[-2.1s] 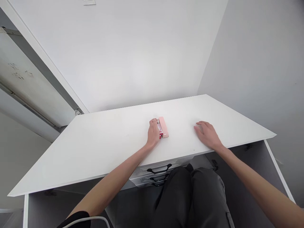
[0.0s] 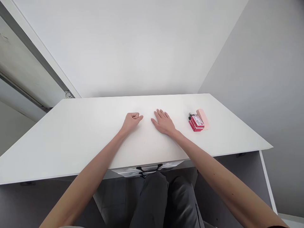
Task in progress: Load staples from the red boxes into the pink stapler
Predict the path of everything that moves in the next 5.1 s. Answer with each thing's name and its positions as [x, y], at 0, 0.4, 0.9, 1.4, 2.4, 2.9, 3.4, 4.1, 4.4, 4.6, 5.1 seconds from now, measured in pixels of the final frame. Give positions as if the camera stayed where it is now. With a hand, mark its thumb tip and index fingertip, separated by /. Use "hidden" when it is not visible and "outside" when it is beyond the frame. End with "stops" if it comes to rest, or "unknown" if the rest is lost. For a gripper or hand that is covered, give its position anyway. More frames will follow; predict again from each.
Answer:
pink stapler: [203, 118] [203, 118] [203, 118] [203, 118] [203, 118] [203, 118] [202, 119] [199, 120] [197, 120] [189, 119] [156, 116]
red and white staple box: [196, 127] [196, 127] [196, 127] [196, 127] [196, 127] [196, 127] [196, 127] [196, 127] [196, 127] [183, 129] [153, 131]
red and white staple box: [198, 120] [198, 120] [198, 120] [198, 120] [198, 120] [198, 120] [198, 120] [198, 120] [198, 120] [185, 123] [154, 125]
red and white staple box: [196, 124] [196, 124] [196, 124] [196, 124] [196, 124] [196, 124] [196, 124] [196, 124] [196, 124] [184, 126] [154, 129]
black binder clip: [190, 117] [190, 117] [190, 117] [190, 117] [190, 117] [190, 117] [190, 117] [190, 117] [190, 117] [178, 118] [149, 118]
left hand: [143, 118]/[132, 119] [144, 119]/[133, 119] [142, 122]/[134, 119] [140, 122]/[133, 120] [129, 114]/[129, 112] [131, 116]/[127, 110] [131, 124]/[128, 116] stops
right hand: [152, 119]/[155, 113] [152, 119]/[154, 113] [152, 118]/[154, 113] [153, 119]/[153, 113] [151, 122]/[154, 114] [151, 123]/[153, 115] [173, 116]/[169, 105] [207, 112]/[194, 113] [203, 111]/[192, 112] [193, 110]/[185, 113] [158, 114]/[157, 111]

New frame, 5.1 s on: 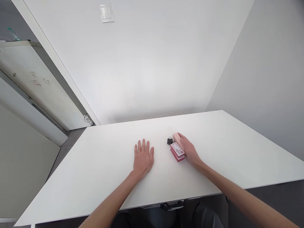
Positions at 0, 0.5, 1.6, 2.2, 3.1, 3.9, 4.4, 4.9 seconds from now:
pink stapler: [178, 139] [160, 147] [160, 153] stops
red and white staple box: [178, 156] hidden hidden hidden [123, 163] stops
red and white staple box: [178, 149] [158, 155] [156, 164] [123, 162] [109, 163] hidden hidden hidden
red and white staple box: [178, 153] hidden hidden hidden [109, 167] [114, 163] hidden hidden
black binder clip: [170, 141] [154, 145] [149, 151] [119, 148] stops
left hand: [153, 150]/[150, 141] [163, 160]/[155, 139] [160, 168]/[159, 153] [127, 164]/[122, 154] [119, 160]/[105, 154] [119, 162]/[117, 155] [119, 161]/[117, 152] [116, 164]/[115, 153]
right hand: [181, 138]/[177, 133] [162, 143]/[158, 138] [161, 151]/[157, 144] [159, 157]/[157, 146] [159, 158]/[157, 147] [159, 158]/[158, 147] stops

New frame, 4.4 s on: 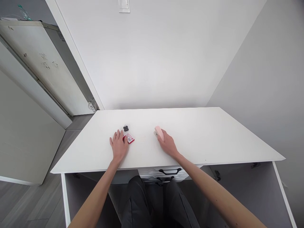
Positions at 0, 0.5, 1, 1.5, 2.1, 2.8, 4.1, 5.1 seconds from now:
red and white staple box: [130, 138] [130, 138] [130, 138] [131, 134] [135, 135] [140, 138] [139, 137] [138, 135]
left hand: [126, 136]/[124, 131] [123, 139]/[122, 131] [125, 138]/[122, 130] [129, 138]/[127, 131] [131, 140]/[133, 133] [136, 142]/[137, 135] [135, 141]/[136, 135] [134, 141]/[131, 133]
right hand: [159, 136]/[159, 130] [159, 137]/[159, 130] [159, 136]/[159, 131] [159, 137]/[159, 132] [158, 136]/[156, 131] [157, 134]/[154, 131] stops

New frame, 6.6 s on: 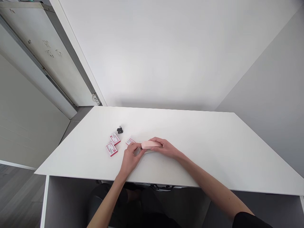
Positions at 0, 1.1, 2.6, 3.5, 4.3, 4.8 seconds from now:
left hand: [145, 149]/[145, 147] [147, 150]/[146, 148] [150, 154]/[150, 152] [151, 156]/[150, 158] [150, 153]/[148, 156] [141, 146]/[141, 148]

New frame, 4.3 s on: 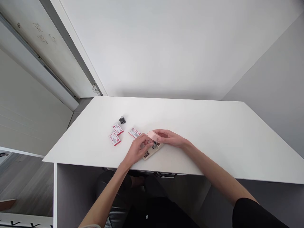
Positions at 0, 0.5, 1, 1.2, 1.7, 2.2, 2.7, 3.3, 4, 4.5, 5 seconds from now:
pink stapler: [153, 139] [155, 135] [160, 122] [161, 121] [156, 119] [156, 119] [156, 119] [156, 119] [156, 123] [151, 122] [135, 118]
silver staple strip: hidden [145, 135] [145, 138] [146, 139] [147, 138] [150, 141] [153, 136] [156, 130] [160, 122] stops
left hand: [153, 142]/[151, 145] [144, 135]/[143, 137] [143, 134]/[142, 137] [144, 135]/[143, 136] [146, 136]/[143, 134] [150, 139]/[146, 134] [138, 134]/[137, 133] [140, 136]/[141, 133] [150, 140]/[151, 133] [150, 139]/[153, 130] [145, 134]/[141, 124]
right hand: [157, 140]/[149, 135] [157, 135]/[151, 131] [161, 123]/[159, 119] [162, 122]/[161, 117] [154, 136]/[151, 127] [151, 142]/[148, 139] [153, 139]/[151, 136] [156, 131]/[155, 129] [163, 125]/[159, 123] stops

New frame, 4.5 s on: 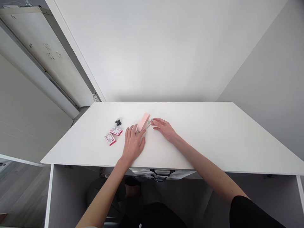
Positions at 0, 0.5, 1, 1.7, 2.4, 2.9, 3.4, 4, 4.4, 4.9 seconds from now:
pink stapler: [143, 122] [129, 119] stops
red and white staple box: hidden hidden hidden [139, 133] [142, 134] [142, 134] [139, 135] [142, 138] [142, 137] [144, 139]
silver staple strip: [152, 120] [152, 121] [151, 121] [150, 125] [148, 129] [148, 129] [148, 129] [148, 134] hidden hidden
left hand: [143, 138]/[146, 130] [138, 134]/[135, 125] [130, 139]/[132, 127] [140, 136]/[138, 127] [144, 138]/[139, 128] [144, 137]/[139, 130] [144, 137]/[140, 129] [147, 140]/[145, 134] [146, 139]/[143, 134] [149, 142]/[147, 135]
right hand: [154, 122]/[151, 120] [154, 122]/[152, 121] [154, 122]/[151, 122] [148, 131]/[145, 130] [149, 131]/[147, 130] [149, 131]/[147, 130] [149, 129]/[148, 129] [147, 138]/[146, 134] [149, 130]/[148, 128] [147, 135]/[146, 133]

